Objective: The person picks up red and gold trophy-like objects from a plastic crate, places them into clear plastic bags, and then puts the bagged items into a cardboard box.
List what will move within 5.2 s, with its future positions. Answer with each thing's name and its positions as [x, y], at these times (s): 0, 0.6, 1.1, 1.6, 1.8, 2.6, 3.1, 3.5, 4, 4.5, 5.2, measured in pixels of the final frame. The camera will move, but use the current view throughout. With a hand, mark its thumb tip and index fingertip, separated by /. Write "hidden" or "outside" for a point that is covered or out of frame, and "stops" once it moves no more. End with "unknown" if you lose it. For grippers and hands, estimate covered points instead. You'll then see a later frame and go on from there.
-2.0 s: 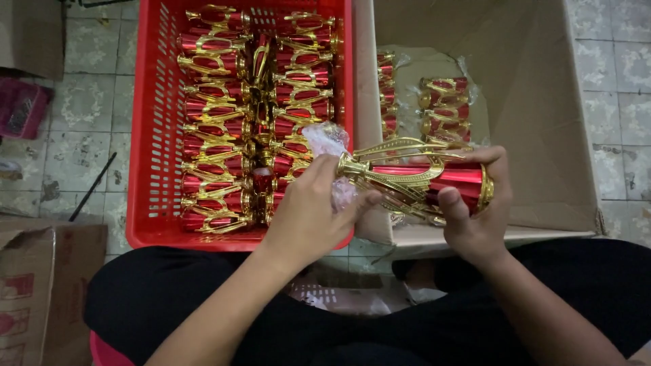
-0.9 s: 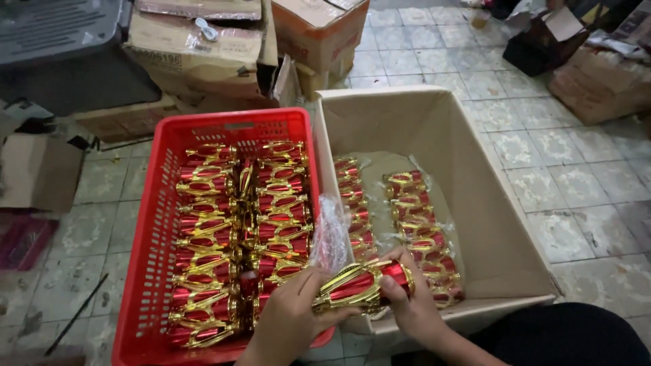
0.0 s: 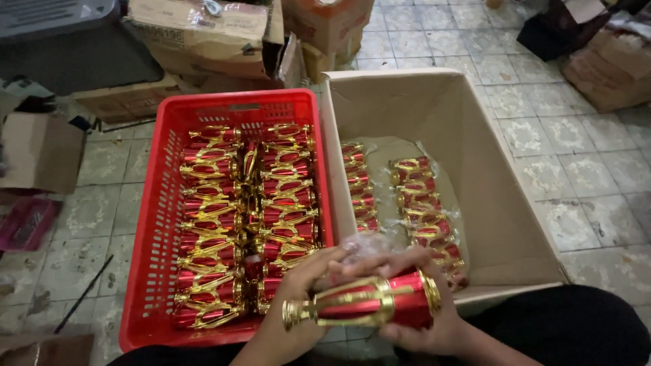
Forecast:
red and gold trophy: [364, 303] [361, 287] [377, 285] [365, 291] [358, 280] [332, 263] [291, 252] [335, 269] [315, 236] [326, 232] [320, 233]
clear plastic bag: [364, 249] [326, 240] [334, 230] [343, 234] [332, 233] [265, 248] [319, 246] [365, 225] [268, 193] [292, 229] [286, 230]
left hand: [365, 296]/[366, 253] [320, 292]/[334, 239] [318, 276]/[336, 249] [327, 298]/[345, 247] [326, 281]/[340, 247] [333, 289]/[332, 230] [310, 251]/[301, 211] [350, 299]/[358, 258] [301, 221]/[290, 205] [297, 216]/[282, 207] [339, 248]/[319, 251]
right hand: [385, 327]/[387, 275] [370, 318]/[376, 275] [384, 317]/[392, 271] [364, 318]/[370, 276] [353, 305]/[353, 266] [331, 304]/[342, 246] [344, 262]/[335, 261] [394, 228]/[385, 234] [358, 249]/[345, 238] [389, 229]/[370, 230] [384, 223]/[363, 226]

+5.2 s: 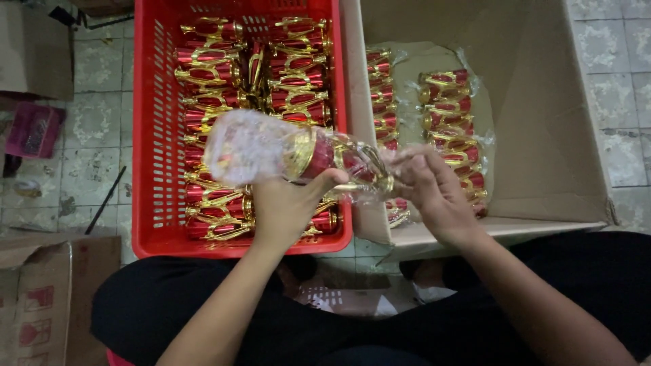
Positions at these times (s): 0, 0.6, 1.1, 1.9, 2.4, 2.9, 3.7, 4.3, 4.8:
red and gold trophy: [336, 163] [390, 166] [370, 200] [356, 163] [332, 172] [349, 180] [364, 267] [354, 299] [376, 320]
clear plastic bag: [295, 158] [368, 134] [323, 164] [318, 165] [305, 166] [322, 167] [375, 229] [391, 256] [396, 269]
left hand: [359, 183]/[334, 185] [360, 205]/[350, 145] [373, 203]/[361, 159] [353, 179]/[346, 142] [300, 147]/[325, 143] [295, 144]/[312, 135] [404, 253]/[413, 215] [407, 281]/[416, 294] [422, 314]/[441, 316]
right hand: [416, 154]/[389, 157] [418, 155]/[388, 149] [392, 184]/[352, 218] [364, 200]/[373, 190] [434, 141]/[399, 159] [373, 188]/[368, 180] [374, 199]/[389, 205] [469, 121]/[469, 130] [419, 166]/[423, 158]

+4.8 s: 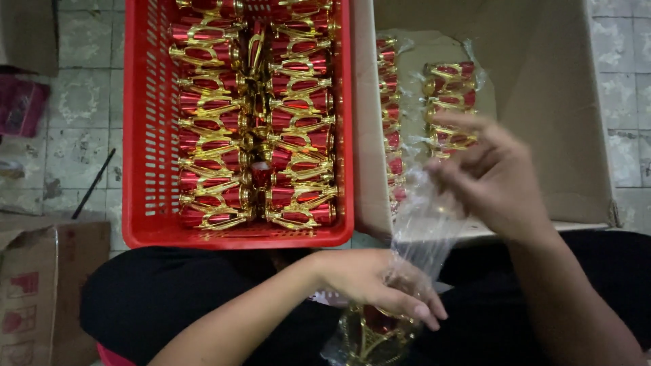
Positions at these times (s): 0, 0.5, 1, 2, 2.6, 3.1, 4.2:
red and gold trophy: [378, 320] [378, 322] [369, 320] [392, 184] [416, 223] [396, 226] [411, 233]
clear plastic bag: [402, 269] [404, 272] [378, 299] [389, 187] [403, 219] [391, 222] [411, 227]
left hand: [428, 317]/[445, 318] [430, 285]/[423, 302] [417, 291]/[398, 296] [371, 205]/[366, 183] [373, 217]/[400, 197] [377, 221]/[392, 219] [395, 244]/[386, 265]
right hand: [430, 164]/[434, 155] [442, 171]/[443, 156] [431, 263]/[430, 265] [393, 228]/[384, 253] [397, 239]/[397, 229] [412, 221]/[411, 224] [416, 225]/[438, 200]

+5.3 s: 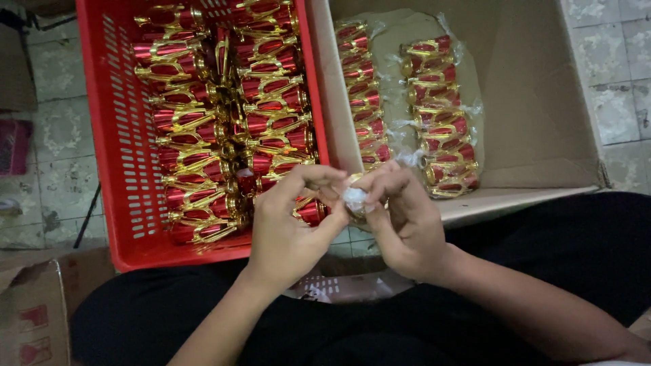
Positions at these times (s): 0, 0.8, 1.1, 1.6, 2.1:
red and gold trophy: [358, 201] [333, 238] [348, 219] [376, 238] [352, 214]
clear plastic bag: [355, 200] [329, 238] [343, 234] [376, 252] [310, 219]
left hand: [350, 203]/[343, 177] [334, 216]/[339, 168] [340, 210]/[348, 208] [382, 252]/[381, 224] [311, 221]/[315, 206]
right hand: [364, 207]/[368, 205] [354, 217]/[337, 194] [351, 213]/[340, 200] [383, 252]/[365, 244] [341, 259]/[367, 194]

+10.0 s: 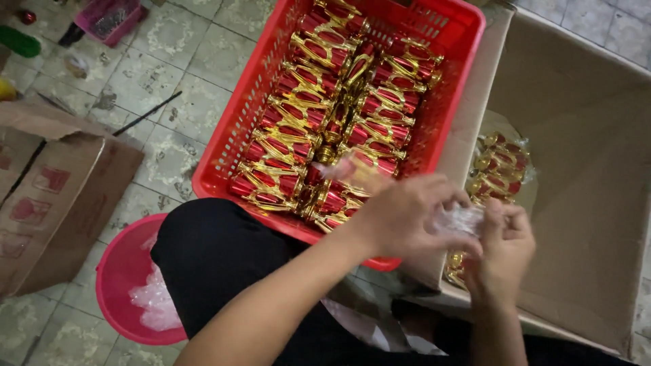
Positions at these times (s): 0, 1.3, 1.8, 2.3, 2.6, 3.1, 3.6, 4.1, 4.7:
clear plastic bag: [448, 217] [370, 123] [395, 207] [449, 307] [473, 332] [471, 329] [495, 335] [479, 338] [481, 326]
red and gold trophy: hidden [346, 63] [431, 120] [498, 295] [530, 319] [528, 308] [532, 306] [533, 314] [519, 295]
left hand: [462, 233]/[460, 205] [363, 147]/[355, 144] [405, 171]/[369, 147] [493, 313]/[484, 286] [499, 331]/[513, 299] [507, 325]/[505, 298] [519, 322]/[528, 286] [506, 321]/[519, 286] [477, 300]/[526, 278]
right hand: [496, 203]/[492, 217] [358, 81]/[363, 64] [466, 129]/[465, 123] [547, 356]/[534, 302] outside/[578, 326] [616, 343]/[569, 310] [603, 318]/[572, 291] outside/[582, 315] [600, 310]/[559, 260]

